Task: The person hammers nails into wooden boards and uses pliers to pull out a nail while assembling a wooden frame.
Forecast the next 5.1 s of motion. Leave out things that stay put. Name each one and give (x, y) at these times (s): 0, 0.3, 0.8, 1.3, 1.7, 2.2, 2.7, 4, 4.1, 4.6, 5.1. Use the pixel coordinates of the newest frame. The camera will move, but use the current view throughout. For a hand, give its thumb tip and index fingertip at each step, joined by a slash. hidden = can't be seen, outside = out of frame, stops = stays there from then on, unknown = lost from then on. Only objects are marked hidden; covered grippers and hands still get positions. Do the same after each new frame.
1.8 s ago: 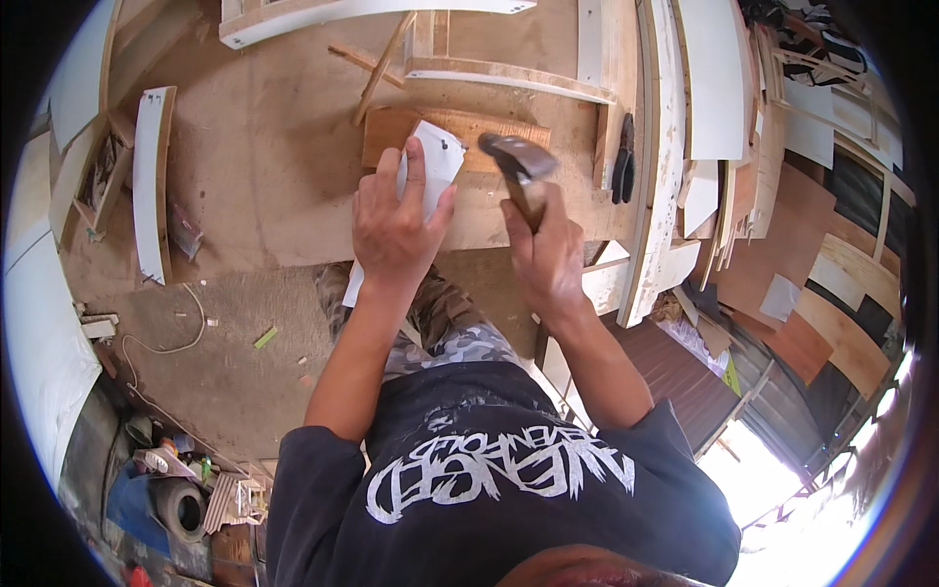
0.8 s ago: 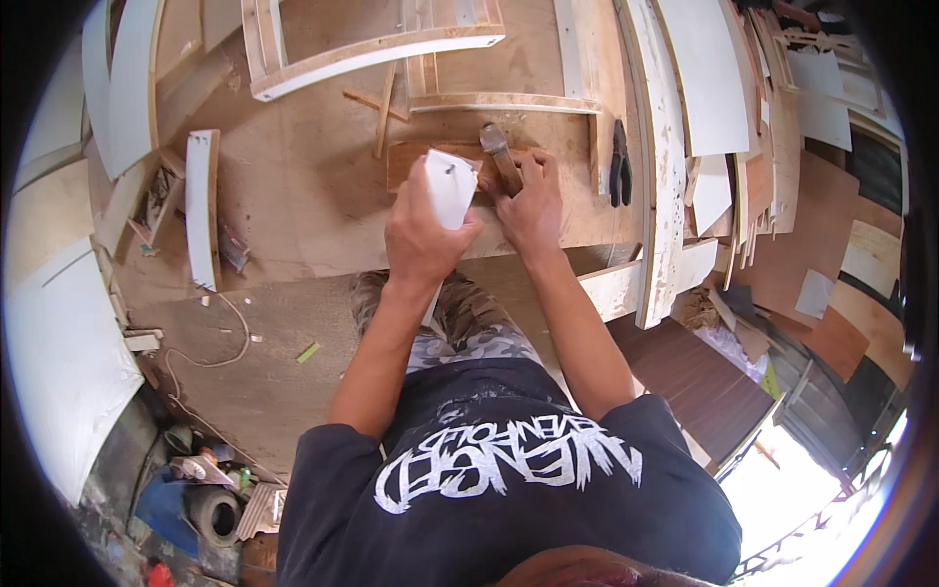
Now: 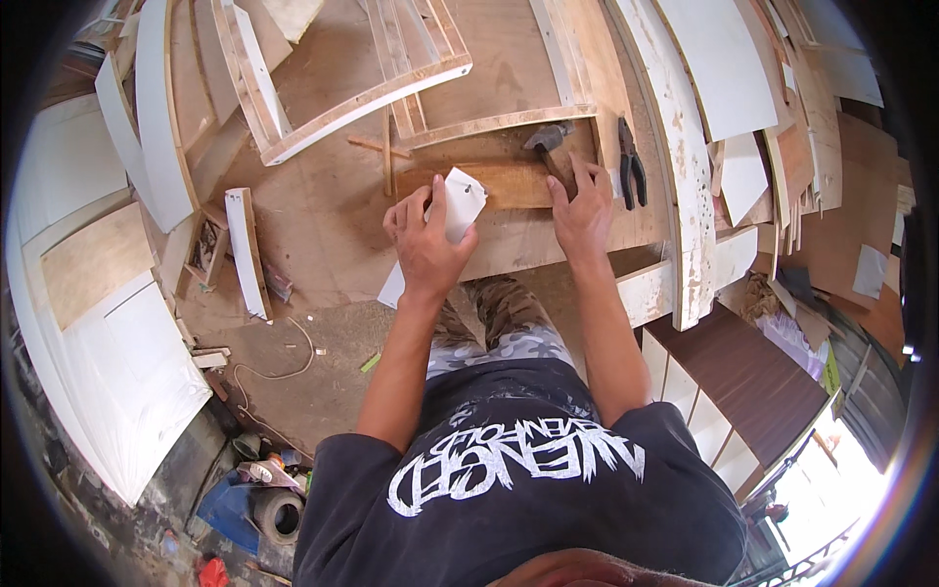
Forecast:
short white-faced wooden board: (434, 235) (425, 240) (416, 234) (416, 234) (416, 234) (416, 234) (441, 232) (458, 226) (454, 227) (462, 225) (469, 224)
small metal nail: hidden hidden hidden hidden hidden hidden (552, 232) (485, 162) (486, 162) (482, 169) (484, 169)
left hand: (466, 230)/(440, 178) (473, 237)/(426, 189) (253, 290)/(237, 281) (230, 270)/(218, 258) (227, 275)/(215, 263) (350, 286)/(332, 254) (464, 240)/(447, 183) (484, 189)/(470, 161) (482, 181)/(478, 160) stops
right hand: (553, 181)/(573, 156) (527, 191)/(550, 155) (254, 263)/(249, 249) (224, 235)/(225, 231) (224, 240)/(224, 233) (317, 223)/(322, 214) (560, 229)/(562, 225) (496, 166)/(495, 154) (499, 167)/(497, 156) (549, 178)/(566, 155) (556, 181)/(577, 162)

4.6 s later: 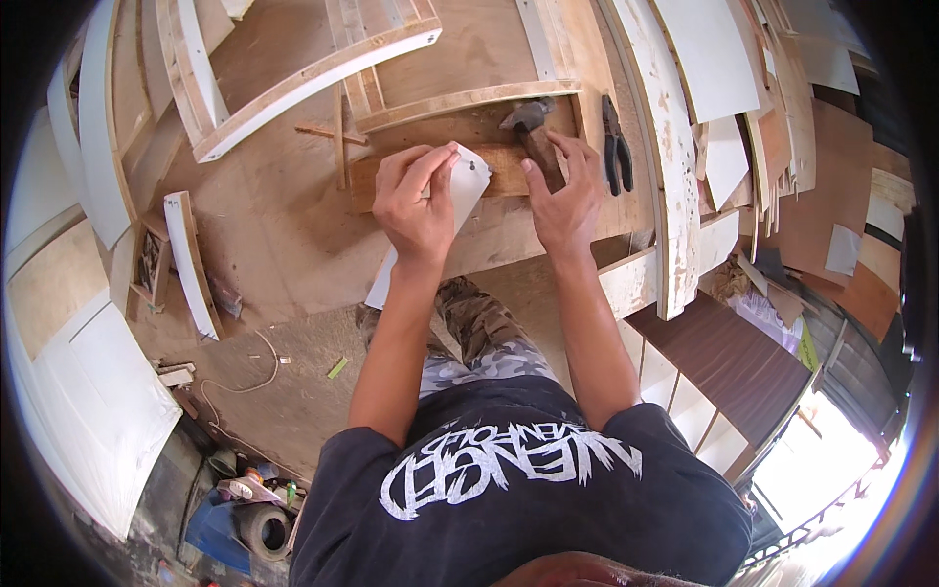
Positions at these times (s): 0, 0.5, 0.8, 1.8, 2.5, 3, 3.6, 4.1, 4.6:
claw hammer with wooden handle: (550, 164) (550, 165) (549, 193) (548, 224) (499, 233) (532, 237) (519, 185) (543, 270) (513, 335)
short white-faced wooden board: (433, 217) (440, 216) (436, 216) (444, 229) (448, 238) (456, 216) (469, 200) (462, 290) (400, 365)
small metal nail: (453, 151) (455, 152) (458, 152) (436, 173) hidden hidden hidden hidden hidden
left hand: (453, 158)/(447, 152) (453, 159)/(452, 148) (451, 156)/(452, 147) (441, 264)/(420, 239) (445, 240)/(420, 260) (449, 211)/(429, 223) (462, 188)/(433, 205) (466, 264)/(415, 266) (415, 330)/(353, 318)
right hand: (528, 161)/(549, 136) (535, 165)/(558, 144) (538, 206)/(544, 186) (532, 209)/(527, 218) (476, 244)/(501, 215) (507, 240)/(527, 213) (504, 185)/(532, 170) (530, 280)/(554, 232) (492, 336)/(528, 277)

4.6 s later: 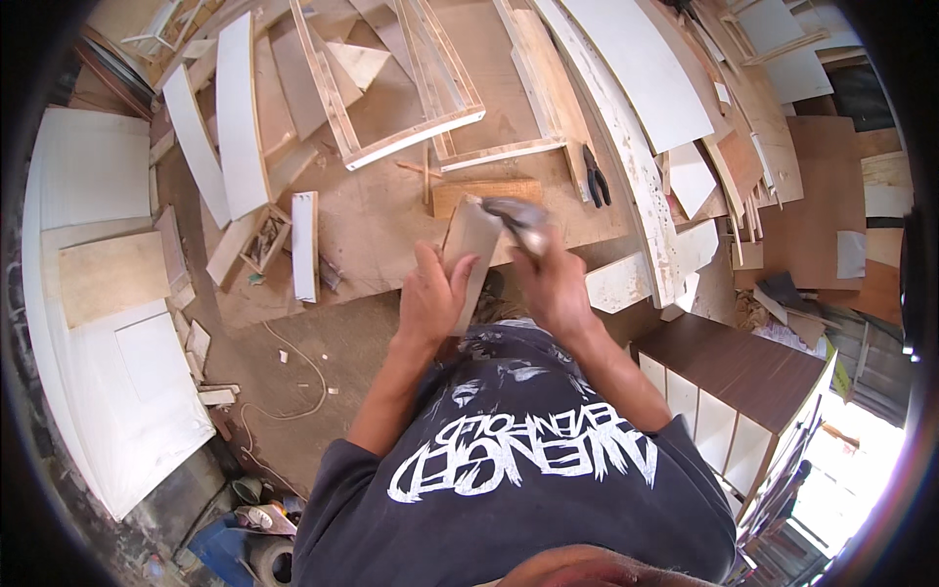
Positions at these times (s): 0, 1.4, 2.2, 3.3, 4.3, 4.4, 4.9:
claw hammer with wooden handle: (528, 247) (519, 146) (526, 142) (522, 150) (551, 241) (544, 230) (536, 203)
short white-faced wooden board: (468, 261) (503, 191) (504, 186) (506, 190) (472, 214) stops
left hand: (474, 258)/(438, 254) (502, 172)/(479, 190) (506, 174)/(483, 189) (509, 173)/(486, 187) (506, 217)/(492, 209) (504, 217)/(491, 210) (485, 210)/(492, 197)
right hand: (518, 255)/(535, 225) (510, 152)/(527, 149) (516, 149)/(533, 146) (516, 157)/(532, 151) (535, 229)/(548, 230) (528, 217)/(541, 218) (512, 195)/(531, 191)

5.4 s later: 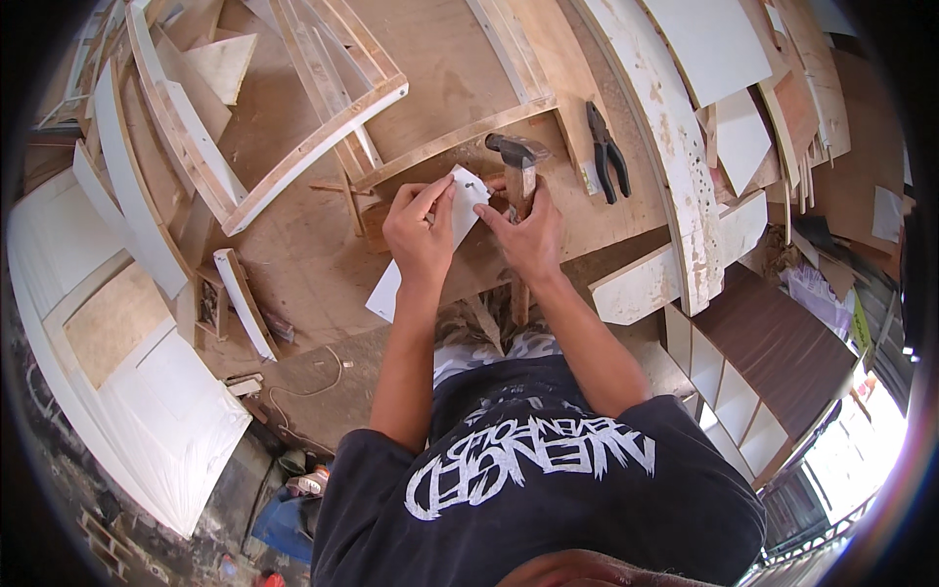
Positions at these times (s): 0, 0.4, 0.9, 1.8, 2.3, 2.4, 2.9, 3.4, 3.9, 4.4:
short white-faced wooden board: (431, 241) (429, 247) (428, 256) (428, 254) (426, 257) (425, 257) (425, 257) (426, 257) (424, 263) (427, 265)
small metal nail: (453, 178) (457, 187) (456, 205) (449, 185) (453, 195) (453, 195) (454, 193) (457, 193) (464, 194) (467, 190)
left hand: (449, 192)/(448, 177) (454, 196)/(454, 180) (447, 211)/(446, 201) (429, 194)/(434, 182) (446, 197)/(442, 190) (446, 197)/(443, 190) (450, 195)/(447, 188) (454, 197)/(447, 187) (460, 200)/(450, 188) (464, 195)/(442, 182)
right hand: (479, 207)/(508, 189) (480, 214)/(507, 196) (481, 222)/(508, 204) (479, 221)/(508, 204) (478, 222)/(507, 200) (477, 221)/(506, 200) (476, 221)/(517, 189) (478, 220)/(505, 197) (514, 217)/(534, 206) (504, 219)/(525, 193)

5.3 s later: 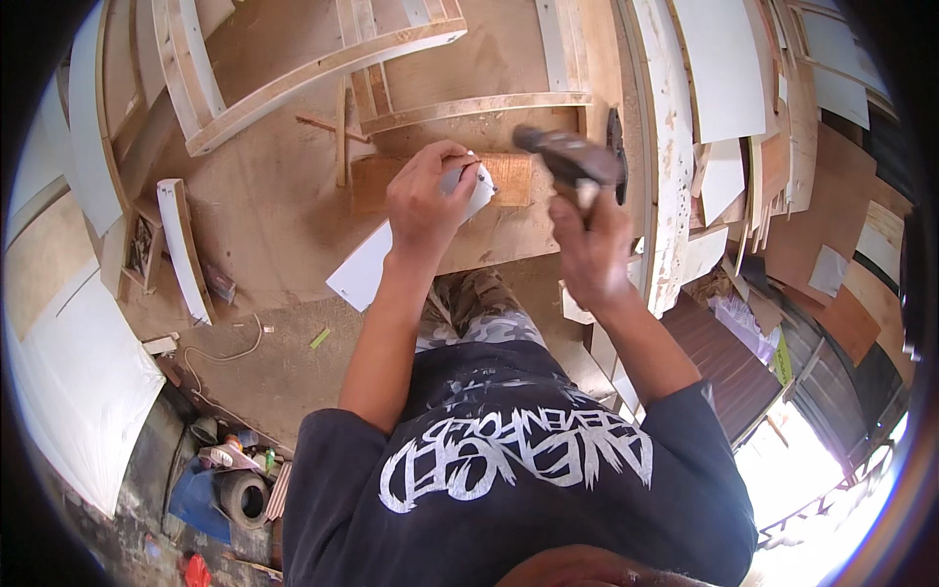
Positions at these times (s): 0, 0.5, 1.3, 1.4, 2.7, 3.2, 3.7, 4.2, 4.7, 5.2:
claw hammer with wooden handle: (581, 191) (543, 205) (551, 210) (551, 210) (531, 202) (523, 198) (530, 197) (554, 201) (537, 205) (534, 200)
left hand: (472, 169)/(458, 147) (448, 238)/(414, 185) stops
right hand: (548, 201)/(564, 172) (531, 214)/(549, 191) (531, 209)/(548, 211) (531, 208)/(546, 215) (520, 210)/(536, 202) (521, 215)/(544, 192) (527, 218)/(540, 187) (538, 209)/(556, 186) (528, 215)/(543, 186) (532, 210)/(543, 192)

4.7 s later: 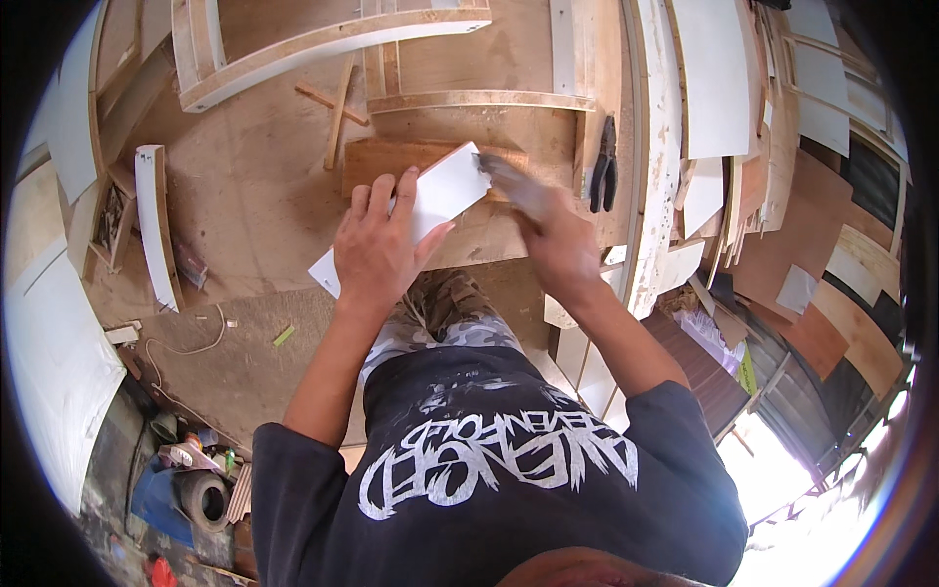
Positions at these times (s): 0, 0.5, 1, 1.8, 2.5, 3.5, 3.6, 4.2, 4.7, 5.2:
claw hammer with wooden handle: (531, 203) (527, 198) (529, 196) (580, 214) (561, 194) (624, 334) (619, 336) (524, 228) (525, 195) (525, 195)
short white-faced wooden board: (403, 217) (404, 217) (404, 216) (406, 218) (404, 215) (383, 292) (384, 311) (344, 241) (396, 222) (435, 205)
black-handled pliers: (603, 164) (603, 164) (603, 164) (603, 164) (603, 164) (603, 164) (603, 164) (603, 164) (607, 151) (591, 148)
small metal nail: hidden hidden hidden (476, 154) (477, 157) (416, 221) (413, 213) (381, 134) hidden hidden
left hand: (443, 224)/(412, 171) (444, 225)/(413, 172) (443, 227)/(413, 175) (445, 226)/(414, 172) (440, 229)/(415, 173) (419, 361)/(340, 257) (417, 361)/(332, 246) (351, 230)/(376, 169) (409, 282)/(406, 165) (455, 261)/(442, 119)
right hand: (522, 212)/(539, 183) (525, 208)/(537, 191) (518, 209)/(539, 182) (525, 202)/(547, 173) (544, 203)/(552, 180) (519, 315)/(544, 244) (488, 315)/(517, 236) (484, 198)/(504, 164) (517, 143)/(552, 121) (556, 155)/(597, 139)

